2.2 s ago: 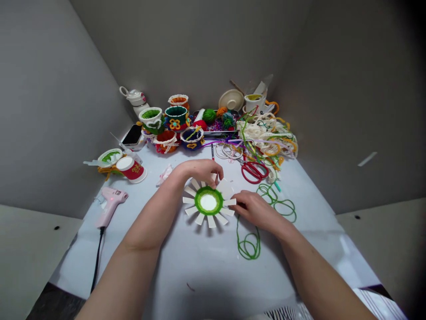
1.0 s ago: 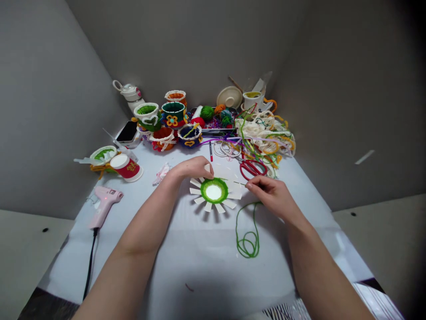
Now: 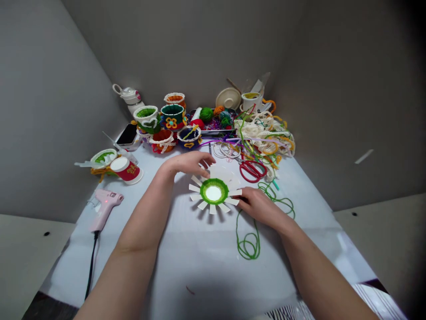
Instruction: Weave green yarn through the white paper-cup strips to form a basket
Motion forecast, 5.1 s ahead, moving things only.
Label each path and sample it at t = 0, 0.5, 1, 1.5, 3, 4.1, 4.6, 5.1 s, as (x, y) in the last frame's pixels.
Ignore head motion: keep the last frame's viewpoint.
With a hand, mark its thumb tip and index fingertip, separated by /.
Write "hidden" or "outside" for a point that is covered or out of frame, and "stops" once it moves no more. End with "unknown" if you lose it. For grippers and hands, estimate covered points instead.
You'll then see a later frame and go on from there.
left hand: (209, 178)/(215, 165) (215, 179)/(217, 178) (211, 179)/(211, 178) (210, 177)/(211, 177) (211, 179)/(211, 179) (209, 178)/(208, 178) (213, 173)/(219, 162) (215, 178)/(215, 176)
right hand: (237, 200)/(231, 202) (239, 198)/(236, 202) (246, 186)/(246, 191) (247, 189)/(246, 194) (241, 190)/(242, 196) (240, 196)/(241, 202) (236, 197)/(233, 201) (241, 193)/(235, 194)

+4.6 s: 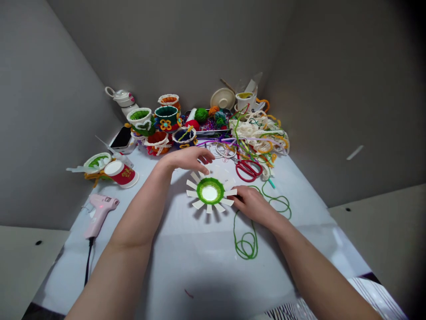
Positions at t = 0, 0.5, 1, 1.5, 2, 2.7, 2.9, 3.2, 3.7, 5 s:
left hand: (209, 175)/(214, 163) (211, 179)/(211, 176) (208, 178)/(208, 176) (207, 177)/(206, 175) (210, 178)/(216, 169) (210, 176)/(211, 175) (210, 176)/(210, 175) (210, 177)/(209, 175) (206, 178)/(206, 177) (212, 176)/(208, 173)
right hand: (232, 197)/(229, 201) (237, 193)/(232, 194) (239, 186)/(242, 191) (241, 194)/(240, 198) (235, 199)/(234, 205) (240, 190)/(238, 193) (241, 186)/(242, 193) (241, 187)/(241, 191) (236, 199)/(236, 205) (241, 187)/(242, 192)

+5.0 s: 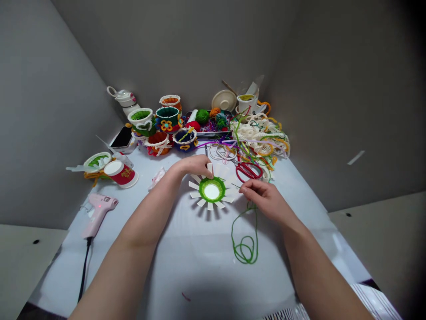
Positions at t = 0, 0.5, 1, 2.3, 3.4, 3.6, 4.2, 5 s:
left hand: (212, 178)/(208, 175) (207, 179)/(207, 179) (221, 180)/(229, 172) (210, 178)/(206, 177) (212, 179)/(209, 178) (211, 178)/(208, 177) (212, 178)/(208, 177) (218, 180)/(217, 178)
right hand: (241, 189)/(242, 195) (236, 202)/(237, 209) (235, 202)/(235, 208) (240, 201)/(241, 208) (240, 192)/(238, 197) (243, 187)/(243, 192) (238, 203)/(237, 209) (238, 199)/(237, 204)

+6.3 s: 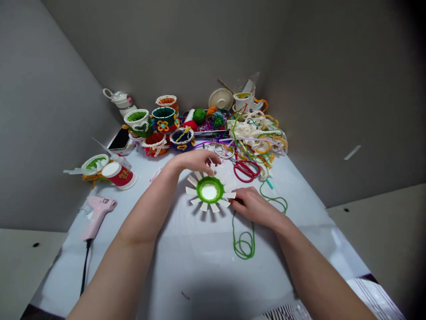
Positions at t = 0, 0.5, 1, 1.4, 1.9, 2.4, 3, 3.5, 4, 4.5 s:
white paper-cup basket with cut strips and green weaving: (210, 191) (208, 196) (208, 195) (208, 193) (207, 189) (212, 189) (214, 192) (213, 192) (211, 200) (212, 191)
left hand: (213, 175)/(220, 167) (217, 184)/(216, 181) (211, 180)/(208, 179) (209, 178)/(206, 177) (206, 175)/(202, 175) (207, 175)/(206, 174) (210, 180)/(211, 176) (209, 178)/(210, 175) (213, 185)/(214, 181) (212, 178)/(212, 177)
right hand: (235, 202)/(236, 209) (234, 199)/(237, 206) (237, 189)/(239, 196) (238, 193)/(240, 200) (235, 194)/(236, 200) (231, 195)/(228, 188) (232, 194)/(226, 192) (231, 194)/(227, 192) (230, 196)/(228, 196) (235, 185)/(236, 189)

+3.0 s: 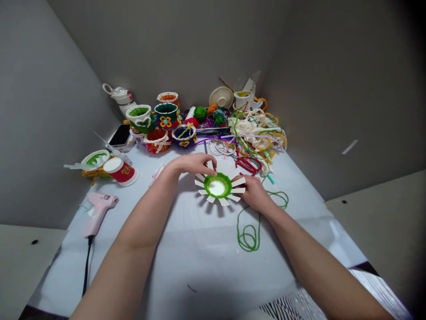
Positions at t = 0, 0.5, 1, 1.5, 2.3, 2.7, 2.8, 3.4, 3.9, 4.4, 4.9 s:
white paper-cup basket with cut strips and green weaving: (217, 187) (216, 187) (215, 195) (215, 186) (215, 188) (216, 182) (216, 183) (220, 187) (218, 193) stops
left hand: (214, 175)/(214, 171) (212, 173)/(213, 170) (216, 180)/(217, 176) (216, 173)/(215, 172) (215, 174)/(214, 173) (214, 169)/(212, 169) (215, 169)/(212, 169) (212, 175)/(214, 173) (223, 176)/(220, 175) (221, 175)/(221, 174) (220, 178)/(218, 173)
right hand: (235, 189)/(229, 187) (234, 189)/(230, 187) (233, 191)/(231, 190) (239, 179)/(239, 184) (245, 175)/(245, 179) (240, 187)/(240, 191) (239, 190)/(238, 194) (238, 187)/(233, 185) (237, 186)/(230, 187) (240, 189)/(231, 188) (240, 184)/(234, 184)

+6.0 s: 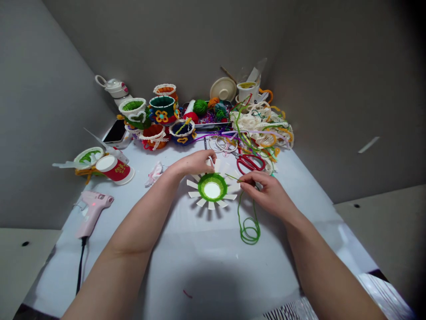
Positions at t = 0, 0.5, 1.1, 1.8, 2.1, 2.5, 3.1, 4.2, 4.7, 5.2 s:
white paper-cup basket with cut strips and green weaving: (212, 188) (215, 192) (215, 193) (213, 198) (213, 197) (213, 198) (213, 199) (214, 185) (217, 187) (217, 193)
left hand: (212, 171)/(216, 164) (209, 175)/(213, 174) (221, 178)/(223, 173) (228, 168)/(221, 180) (228, 154)/(222, 181) (229, 163)/(221, 181) (221, 184)/(220, 183) (216, 170)/(214, 169) (216, 170)/(214, 172) (226, 179)/(228, 174)
right hand: (242, 183)/(239, 185) (238, 192)/(232, 182) (235, 190)/(231, 192) (235, 190)/(228, 192) (235, 190)/(227, 191) (234, 190)/(227, 192) (235, 191)/(229, 193) (243, 192)/(243, 197) unknown

